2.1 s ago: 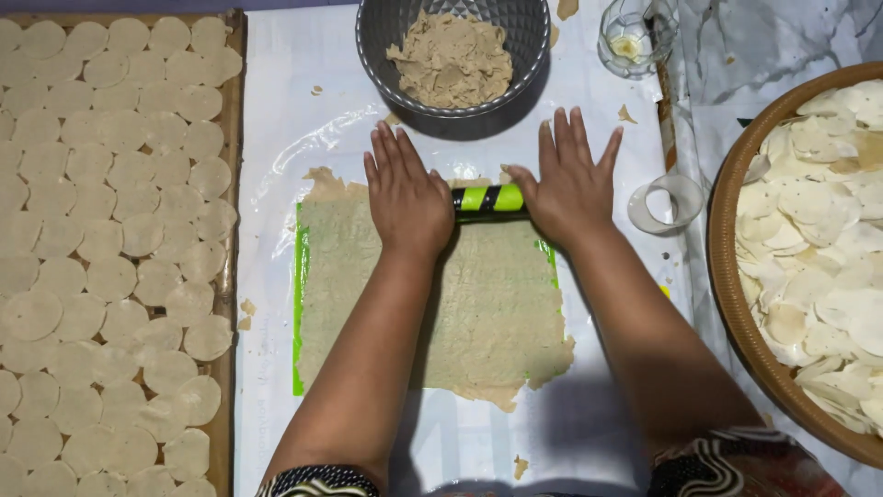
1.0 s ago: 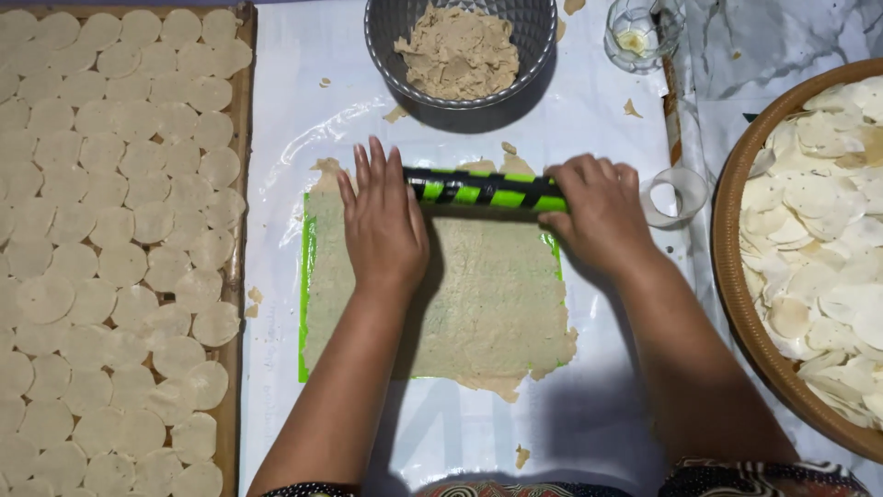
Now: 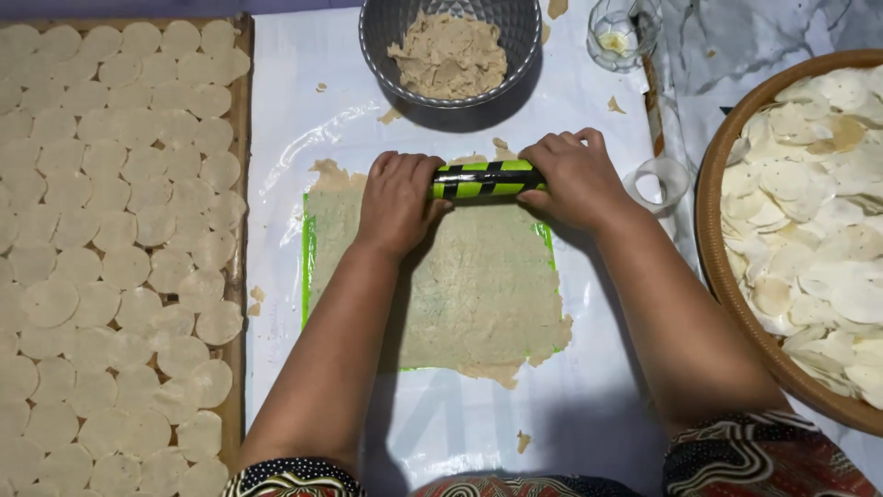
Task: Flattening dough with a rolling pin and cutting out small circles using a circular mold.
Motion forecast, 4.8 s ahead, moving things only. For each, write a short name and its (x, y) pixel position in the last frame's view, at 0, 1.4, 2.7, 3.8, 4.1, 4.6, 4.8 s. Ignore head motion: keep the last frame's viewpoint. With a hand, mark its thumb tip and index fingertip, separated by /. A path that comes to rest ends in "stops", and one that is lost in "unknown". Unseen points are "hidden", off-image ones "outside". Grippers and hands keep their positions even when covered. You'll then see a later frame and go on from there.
green and black striped rolling pin: (483, 179) (473, 229) (531, 326) (531, 320) (518, 313) (509, 307) (510, 305)
yellow plastic spatula: hidden (582, 359) (635, 378) stops
small scrap of dough: (501, 148) (501, 148) (501, 148) (501, 148) (501, 148) (497, 143) (518, 154)
left hand: (445, 204)/(441, 163) (449, 303)/(421, 263) (489, 353)/(490, 307) (467, 332)/(484, 301) (479, 342)/(461, 296) (472, 329)/(458, 289) (470, 325)/(456, 285)
right hand: (524, 199)/(525, 159) (592, 347)/(597, 330) (570, 333)/(579, 286) (584, 338)/(584, 294) (616, 280)/(621, 268) (509, 158)/(495, 139) (517, 154)/(520, 148)

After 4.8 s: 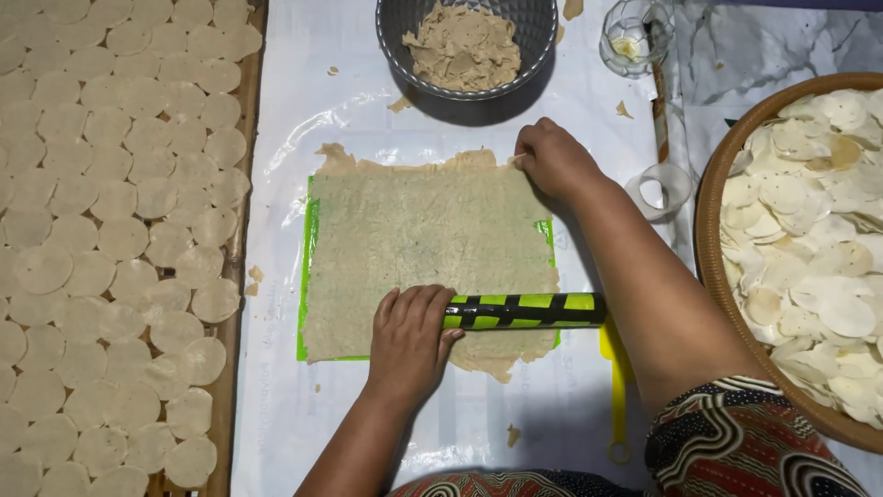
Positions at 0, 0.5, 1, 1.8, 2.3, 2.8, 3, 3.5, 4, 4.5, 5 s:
green and black striped rolling pin: (505, 311) (506, 311) (501, 272) (499, 236) (502, 227) (500, 157) (492, 145) (489, 273) (500, 297) (493, 328) (479, 269)
small scrap of dough: (519, 162) (538, 240) (543, 238) hidden hidden hidden hidden hidden hidden hidden hidden
left hand: (465, 329)/(452, 288) (466, 330)/(454, 286) (462, 296)/(454, 255) (463, 220)/(446, 180) (464, 190)/(438, 149) (444, 98)/(435, 107) (505, 176)/(460, 127) (475, 299)/(463, 251) (465, 258)/(444, 215) (450, 349)/(451, 310) (440, 224)/(420, 191)
right hand: (518, 161)/(521, 155) (537, 243)/(546, 236) (548, 275)/(564, 250) (533, 229)/(564, 186) (535, 209)/(561, 166) (538, 100)/(555, 76) (569, 56)/(580, 59) (543, 299)/(544, 255) (533, 259)/(545, 224) (548, 349)/(542, 306) (510, 219)/(520, 198)

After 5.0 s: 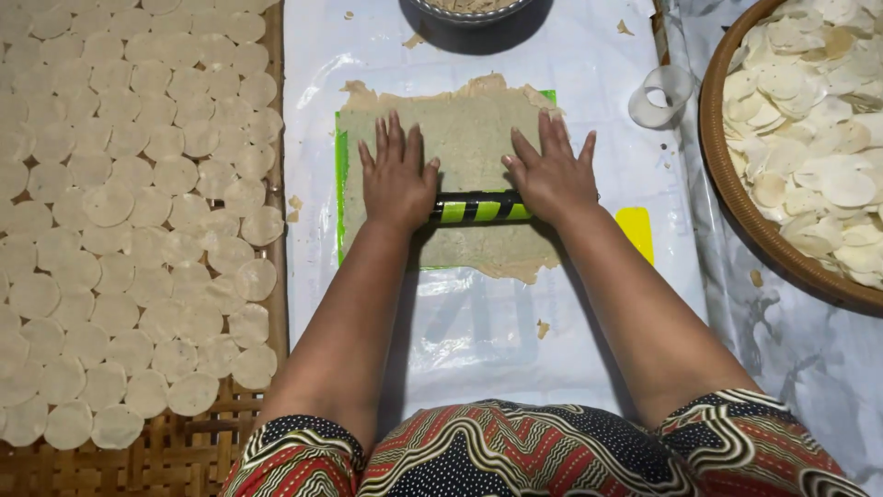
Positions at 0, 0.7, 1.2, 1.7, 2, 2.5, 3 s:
green and black striped rolling pin: (477, 207) (487, 259) (472, 207) (389, 172) (326, 147) (310, 154) (311, 158)
translucent circular mold: (661, 97) (661, 97) (661, 97) (661, 97) (696, 108) (591, 226) (575, 242)
left hand: (437, 160)/(415, 129) (419, 286)/(428, 245) (428, 190)/(403, 160) (366, 237)/(335, 214) (328, 224)/(311, 187) (337, 250)/(333, 225) (340, 263)/(334, 231)
right hand: (506, 153)/(516, 135) (530, 278)/(511, 238) (472, 188)/(493, 148) (687, 114)/(718, 74) (696, 122)/(699, 119) (618, 256)/(601, 247) (591, 265)/(578, 257)

